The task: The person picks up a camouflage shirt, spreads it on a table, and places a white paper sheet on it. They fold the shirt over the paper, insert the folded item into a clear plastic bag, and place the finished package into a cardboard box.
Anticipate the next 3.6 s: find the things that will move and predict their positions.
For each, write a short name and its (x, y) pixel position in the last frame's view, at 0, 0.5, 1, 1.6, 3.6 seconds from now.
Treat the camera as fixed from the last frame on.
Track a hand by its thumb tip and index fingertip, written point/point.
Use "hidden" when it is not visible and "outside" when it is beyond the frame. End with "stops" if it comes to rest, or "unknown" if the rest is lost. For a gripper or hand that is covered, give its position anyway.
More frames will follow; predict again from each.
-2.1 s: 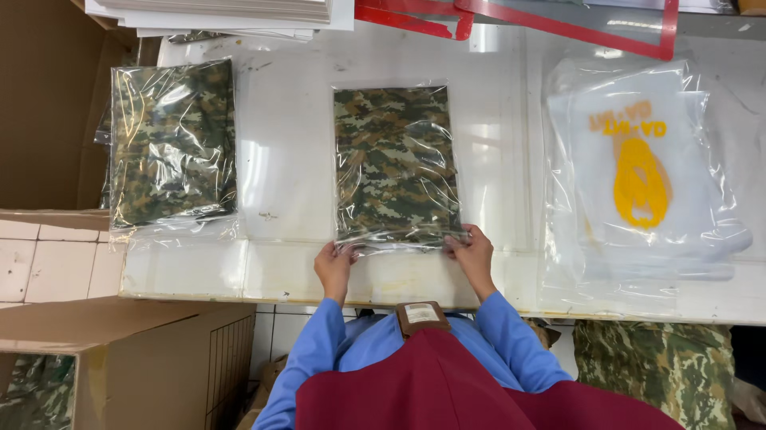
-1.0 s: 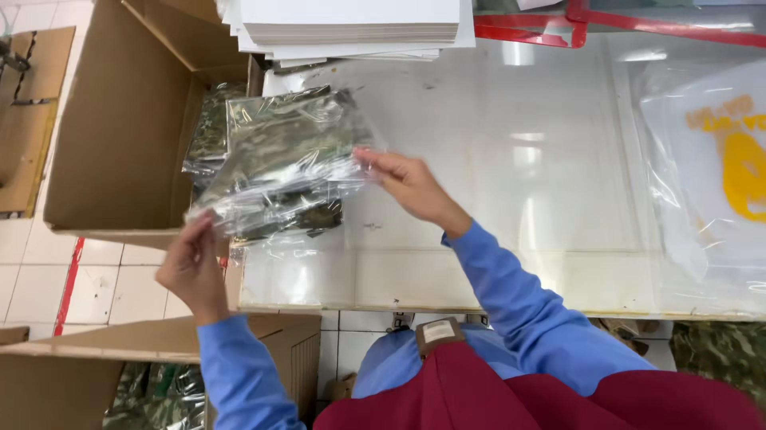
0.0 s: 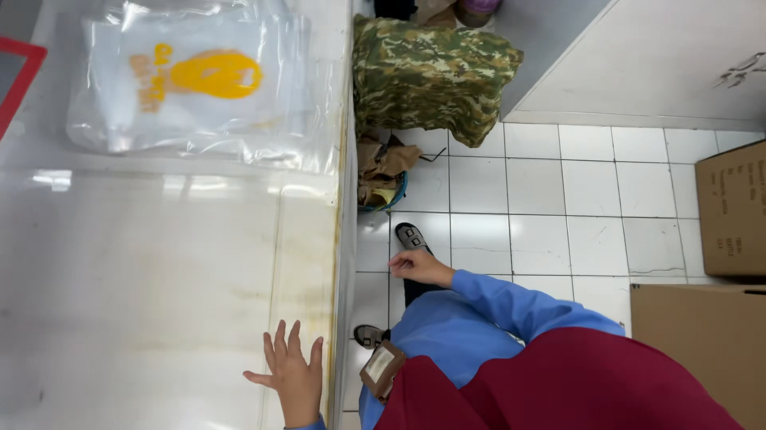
camouflage shirt: (433, 78) (454, 56) (448, 61) (448, 55) outside
left hand: (320, 346)/(299, 331) (343, 229)/(292, 255) (345, 245)/(291, 275) (337, 244)/(284, 271) outside
right hand: (392, 280)/(387, 274) (383, 67)/(381, 73) (375, 73)/(375, 79) (403, 50)/(408, 55) outside

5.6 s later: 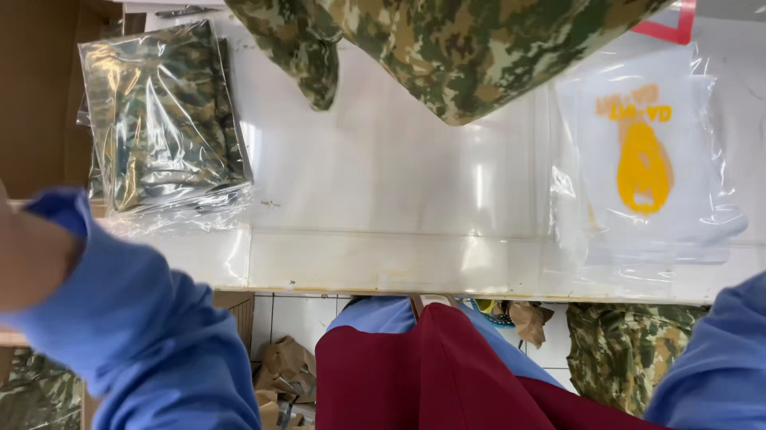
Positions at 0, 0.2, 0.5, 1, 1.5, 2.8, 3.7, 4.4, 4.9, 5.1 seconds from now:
camouflage shirt: (455, 48) (430, 160) (434, 165) (409, 202) (409, 202) (415, 158) (429, 175) stops
white paper sheet: hidden hidden outside outside outside hidden outside outside outside (398, 120)
left hand: (92, 220)/(103, 166) (214, 298)/(216, 256) (303, 257)/(278, 236) (258, 265)/(244, 260) (322, 95)/(302, 111) (317, 269)/(262, 255) outside outside (332, 61)/(323, 71) (461, 271)/(455, 242)

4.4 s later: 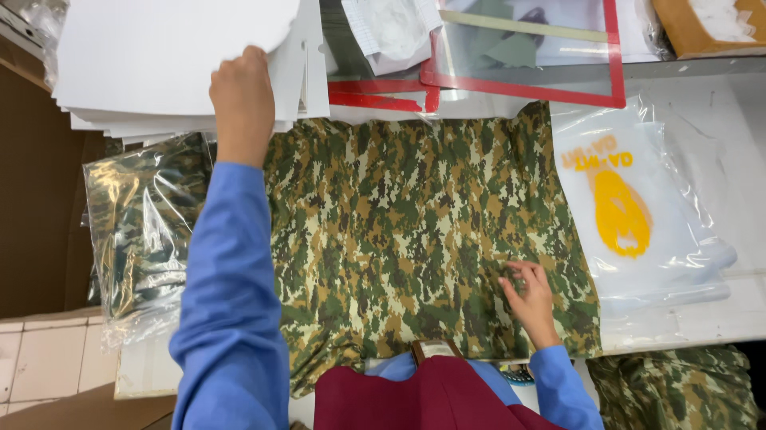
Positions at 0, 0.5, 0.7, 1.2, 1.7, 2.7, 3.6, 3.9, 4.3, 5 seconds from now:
camouflage shirt: (419, 236) (419, 236) (419, 236) (419, 236) (419, 236) (448, 235) (462, 245) (459, 229) (464, 232) (470, 234)
white paper sheet: (174, 48) (246, 81) (384, 197) (514, 255) (528, 256) (354, 241) (364, 247) (362, 248) (356, 252) (345, 255)
left hand: (264, 68)/(262, 78) (318, 169)/(311, 176) (461, 337)/(451, 307) (293, 114)/(270, 73) (350, 255)/(325, 225) (306, 374)/(264, 381) (346, 393)/(319, 391) (353, 409)/(340, 405) (354, 417)/(347, 421) (348, 429)/outside
right hand: (503, 286)/(506, 272) (462, 258)/(447, 235) (464, 251)/(451, 242) (579, 273)/(593, 272) (588, 273)/(604, 287) (409, 239)/(431, 230) (533, 287)/(552, 262) (430, 266)/(439, 246) (434, 271)/(447, 247) (435, 269)/(444, 240)

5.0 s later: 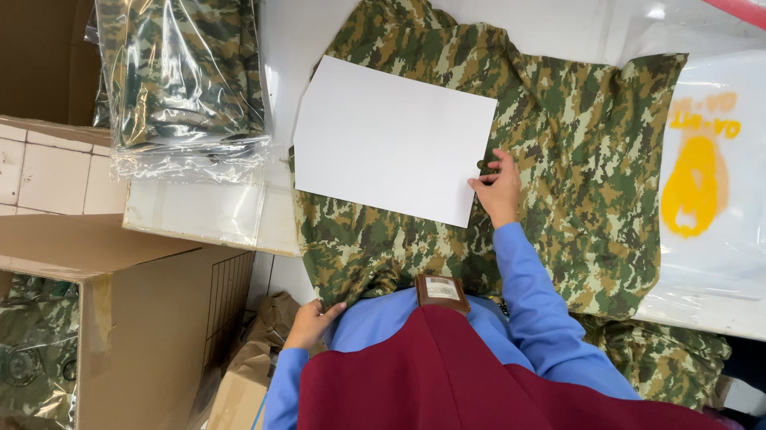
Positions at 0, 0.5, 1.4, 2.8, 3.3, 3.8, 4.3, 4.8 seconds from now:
camouflage shirt: (521, 161) (538, 170) (517, 153) (495, 189) (475, 196) (485, 197) (531, 181) (535, 179)
white paper sheet: (393, 141) (360, 108) stops
left hand: (343, 312)/(337, 317) (394, 168)/(368, 201) (365, 99)/(368, 102) (338, 148)/(339, 139) (303, 159)/(336, 133) (315, 107)/(337, 100) (369, 88)/(382, 79) (368, 177)/(357, 163)
right hand: (474, 187)/(495, 158) (472, 190)/(458, 175) (673, 275)/(675, 250) (686, 211)/(678, 193) (641, 192)/(660, 197) (688, 197)/(700, 204) (619, 161)/(640, 152) (454, 150)/(478, 114)

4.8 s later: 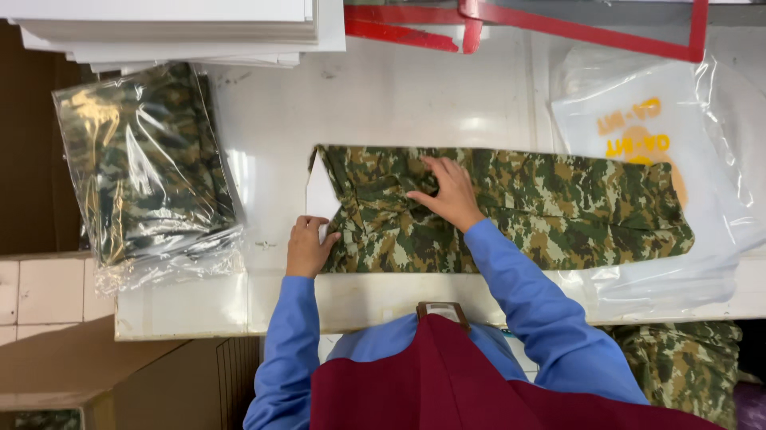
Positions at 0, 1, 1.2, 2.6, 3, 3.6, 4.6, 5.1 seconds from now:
camouflage shirt: (491, 211) (485, 209) (493, 210) (474, 202) (480, 196) (486, 202) (497, 198) (489, 196)
left hand: (338, 236)/(325, 224) (331, 202)/(331, 205) (334, 198)/(331, 200) (335, 210)/(328, 211) stops
right hand: (410, 199)/(425, 161) (339, 224)/(335, 222) (340, 221)/(339, 222) unknown

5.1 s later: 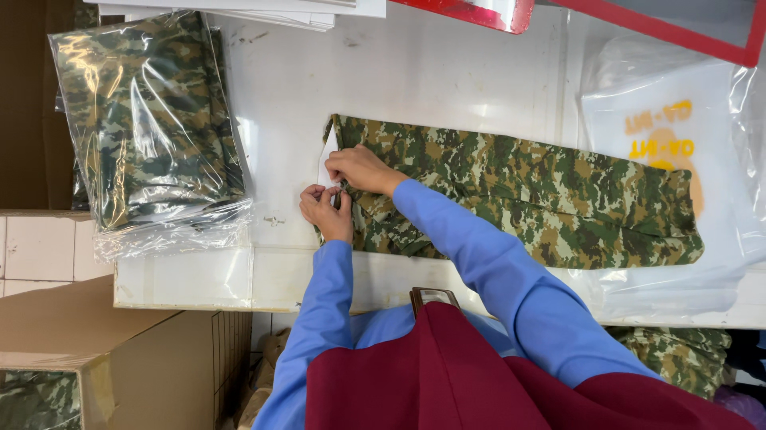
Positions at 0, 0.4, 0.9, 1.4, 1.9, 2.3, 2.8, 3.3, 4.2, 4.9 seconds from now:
camouflage shirt: (509, 195) (518, 198) (527, 199) (523, 207) (511, 206) (507, 197) (427, 189) (453, 121) (429, 166) (438, 171)
white paper sheet: (328, 161) (328, 161) (328, 161) (328, 161) (328, 161) (328, 161) (346, 183) (484, 277) stops
clear plastic bag with yellow print: (668, 161) (668, 161) (668, 161) (668, 161) (668, 161) (668, 161) (668, 161) (668, 161) (668, 161) (693, 192)
left hand: (344, 194)/(338, 196) (345, 192)/(337, 193) (342, 190)/(336, 191) (342, 196)/(340, 188) (342, 198)/(336, 185) (337, 239)/(321, 222) (324, 231)/(317, 218) (371, 192)/(370, 175) (365, 251)/(358, 252) (437, 273)/(434, 243)
right hand: (324, 188)/(332, 185) (334, 185)/(340, 191) (345, 192)/(347, 193) (337, 176)/(347, 178) (382, 182)/(384, 162) (658, 207)/(702, 220) (382, 260)/(365, 235) (504, 175)/(506, 166) (566, 236)/(570, 221) (619, 232)/(628, 226)

